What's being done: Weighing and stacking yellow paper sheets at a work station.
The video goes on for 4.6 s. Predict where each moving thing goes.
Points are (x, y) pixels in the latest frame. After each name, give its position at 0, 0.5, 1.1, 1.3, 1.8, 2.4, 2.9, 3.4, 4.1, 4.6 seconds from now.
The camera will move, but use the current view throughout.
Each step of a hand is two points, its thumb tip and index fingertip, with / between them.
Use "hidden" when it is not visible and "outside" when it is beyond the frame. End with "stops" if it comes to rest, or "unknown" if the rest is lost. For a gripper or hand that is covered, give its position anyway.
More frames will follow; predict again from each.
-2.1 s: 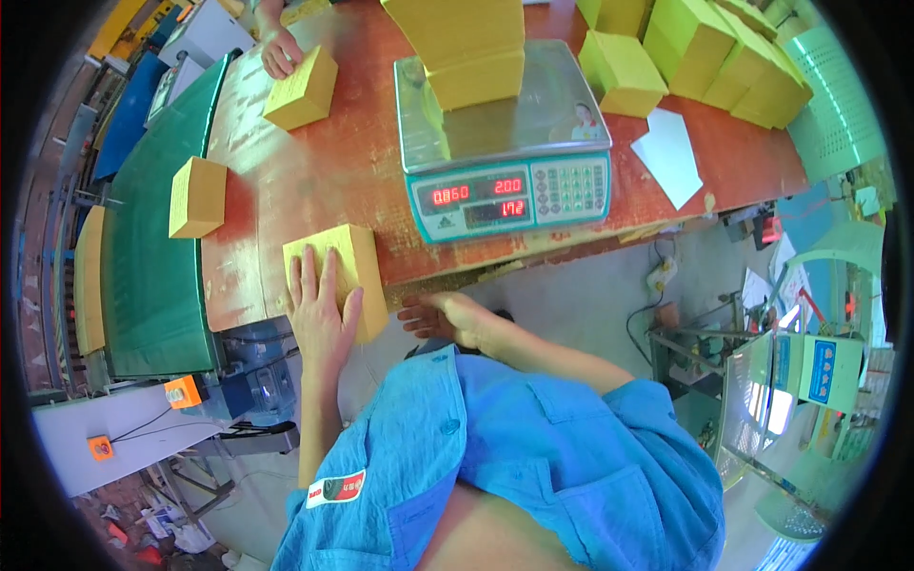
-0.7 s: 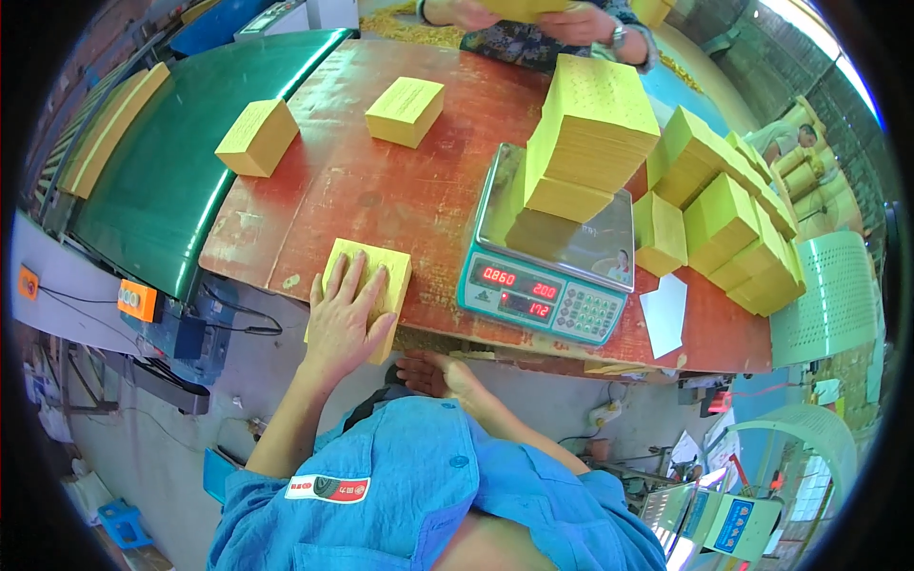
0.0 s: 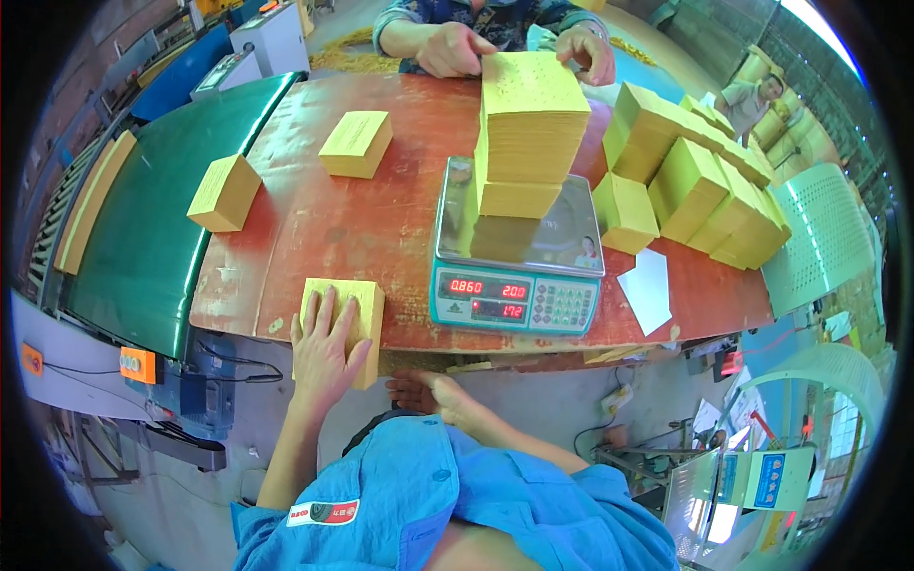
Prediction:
left hand: (365, 343)/(349, 301) (356, 342)/(344, 299) (336, 336)/(330, 296) (338, 336)/(331, 297) (349, 338)/(339, 297) (354, 338)/(342, 296) (360, 339)/(346, 299) unknown
right hand: (411, 372)/(395, 375) (409, 365)/(392, 368) (452, 357)/(434, 357) (457, 357)/(439, 356) (445, 373)/(427, 374) (443, 382)/(427, 384) (444, 380)/(426, 384) (444, 376)/(426, 380) (437, 373)/(420, 376) (435, 372)/(419, 375)

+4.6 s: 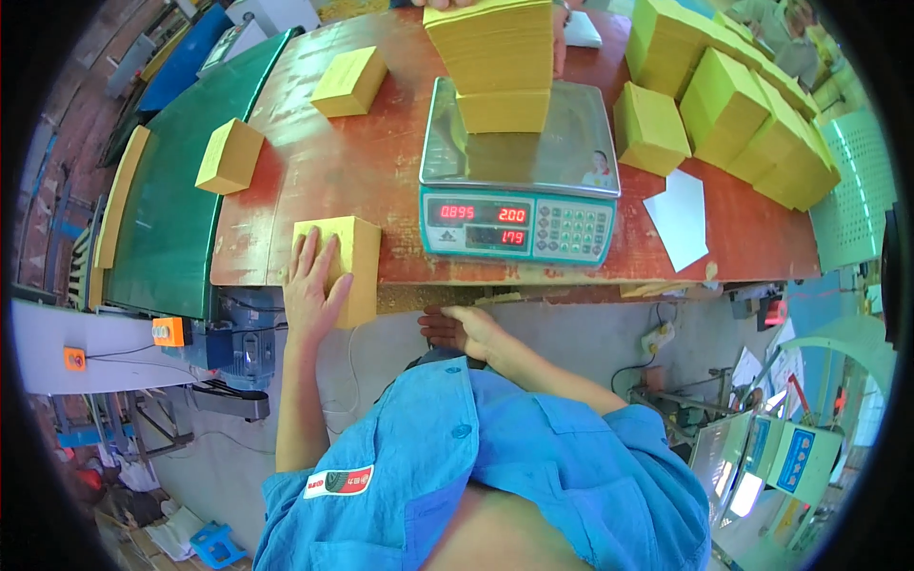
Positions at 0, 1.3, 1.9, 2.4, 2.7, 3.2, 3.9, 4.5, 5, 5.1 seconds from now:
thick stack of yellow paper: (341, 266) (398, 137) (499, 117) (516, 116) stops
thick stack of yellow paper: (230, 157) (230, 157) (220, 163) (259, 173) (331, 238) (343, 272) (318, 278) (299, 294) (306, 225) (363, 127)
left hand: (347, 279)/(331, 240) (357, 154)/(391, 145) (248, 142)/(229, 139) (254, 174)/(233, 147) (304, 256)/(289, 203) (265, 292)/(305, 303) (259, 305)/(298, 289) (271, 310)/(295, 299) (242, 235)/(279, 208) (280, 139)/(323, 121)
right hand: (444, 309)/(428, 312) (398, 182)/(440, 109) (501, 148)/(506, 84) (340, 262)/(339, 249) (350, 299)/(350, 304) (356, 256)/(357, 248) (322, 275)/(336, 235) (311, 295)/(324, 255) (371, 219)/(384, 204) (436, 141)/(439, 138)

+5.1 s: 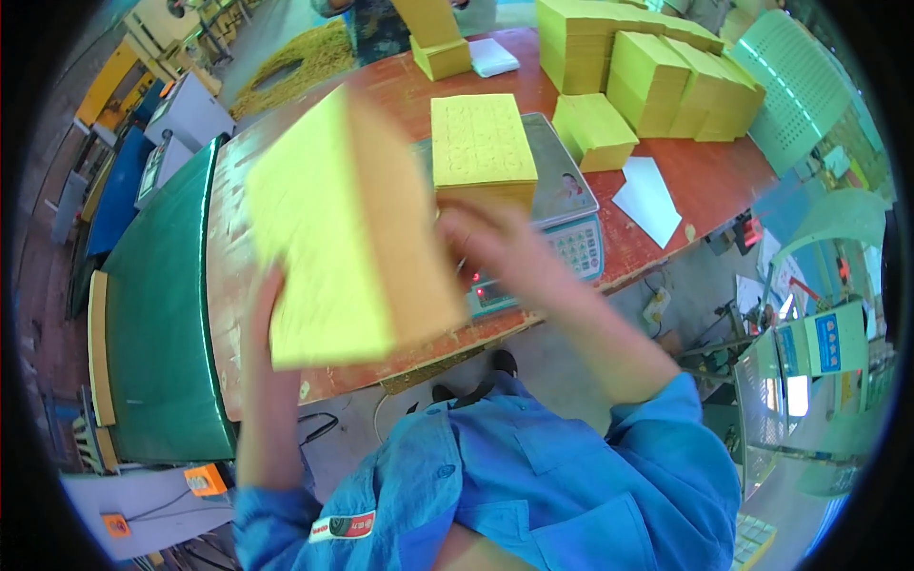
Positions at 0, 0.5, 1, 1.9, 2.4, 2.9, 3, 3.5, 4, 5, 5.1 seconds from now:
thick stack of yellow paper: (350, 228) (479, 103) (465, 112) stops
small bundle of yellow paper: hidden hidden hidden hidden hidden hidden (297, 169) (290, 169) (289, 169) (306, 300) (319, 317)
left hand: (271, 269)/(303, 234) (438, 51)/(447, 65) (401, 61)/(421, 75) (247, 334)/(262, 323) (244, 310)/(247, 306) (280, 224)/(270, 192) (290, 220)/(281, 190) (288, 203)/(285, 193) (292, 202)/(287, 195) (290, 309)/(272, 263) (285, 296)/(274, 243)
right hand: (438, 223)/(427, 215) (528, 99)/(512, 116) (523, 105)/(512, 121) (644, 172)/(619, 171) (661, 188)/(632, 179) (650, 284)/(624, 272) (629, 303)/(605, 294) (521, 312)/(502, 304) (458, 305)/(439, 299) (330, 299)/(329, 281) (338, 302)/(331, 279)

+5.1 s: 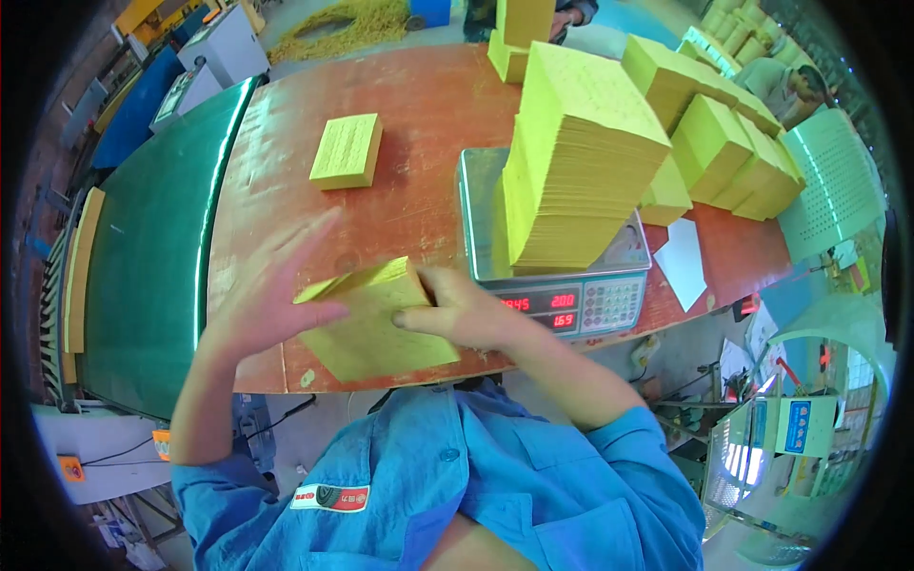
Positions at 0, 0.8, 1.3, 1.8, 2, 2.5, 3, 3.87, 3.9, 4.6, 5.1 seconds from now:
small bundle of yellow paper: (377, 321) (609, 63) (593, 66) (617, 78) (617, 80) (614, 99) stops
thin sheaf of yellow sheets: hidden hidden hidden hidden hidden hidden hidden hidden hidden (624, 67) (587, 194)
left hand: (341, 288)/(341, 226) (565, 28)/(553, 41) (538, 34)/(532, 54) (564, 39)/(541, 57) (564, 35)/(541, 55) (462, 57)/(478, 77) (288, 202)/(316, 213) (511, 56)/(519, 39) (540, 74)/(554, 47) (590, 97)/(599, 78) (504, 281)/(522, 257)
right hand: (400, 308)/(390, 278) (612, 15)/(607, 15) (596, 22)/(594, 23) (603, 33)/(600, 32) (600, 35)/(595, 35) (631, 58)/(621, 56) (687, 181)/(677, 174) (668, 179)/(655, 175) (665, 180)/(653, 177) (672, 192)/(663, 186) (730, 277)/(578, 221)

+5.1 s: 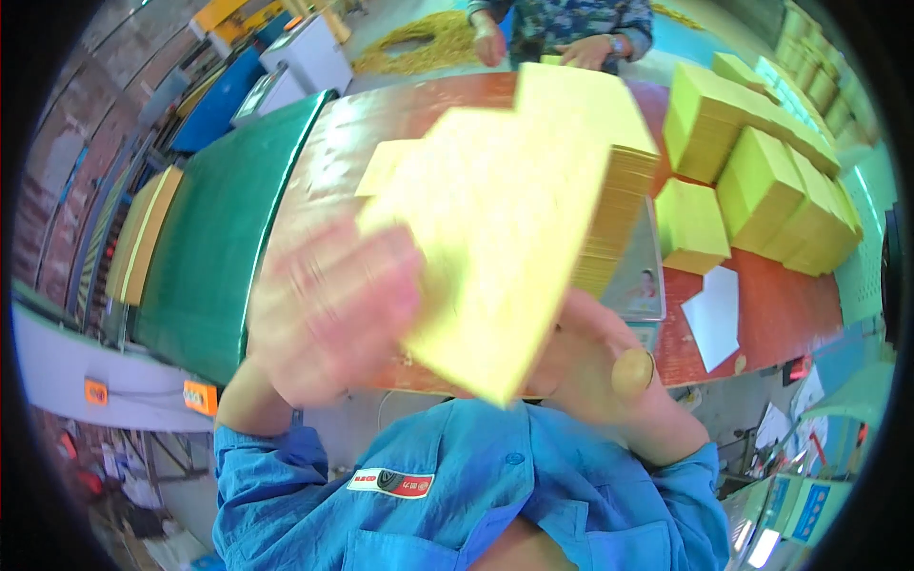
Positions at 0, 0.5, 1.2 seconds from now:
thin sheaf of yellow sheets: (493, 243) (378, 283) (387, 173)
left hand: (392, 312)/(406, 294) (342, 292)/(354, 283) (404, 154)/(402, 153)
right hand: (635, 352)/(501, 266) (387, 301)/(383, 291) (438, 342)/(432, 334)

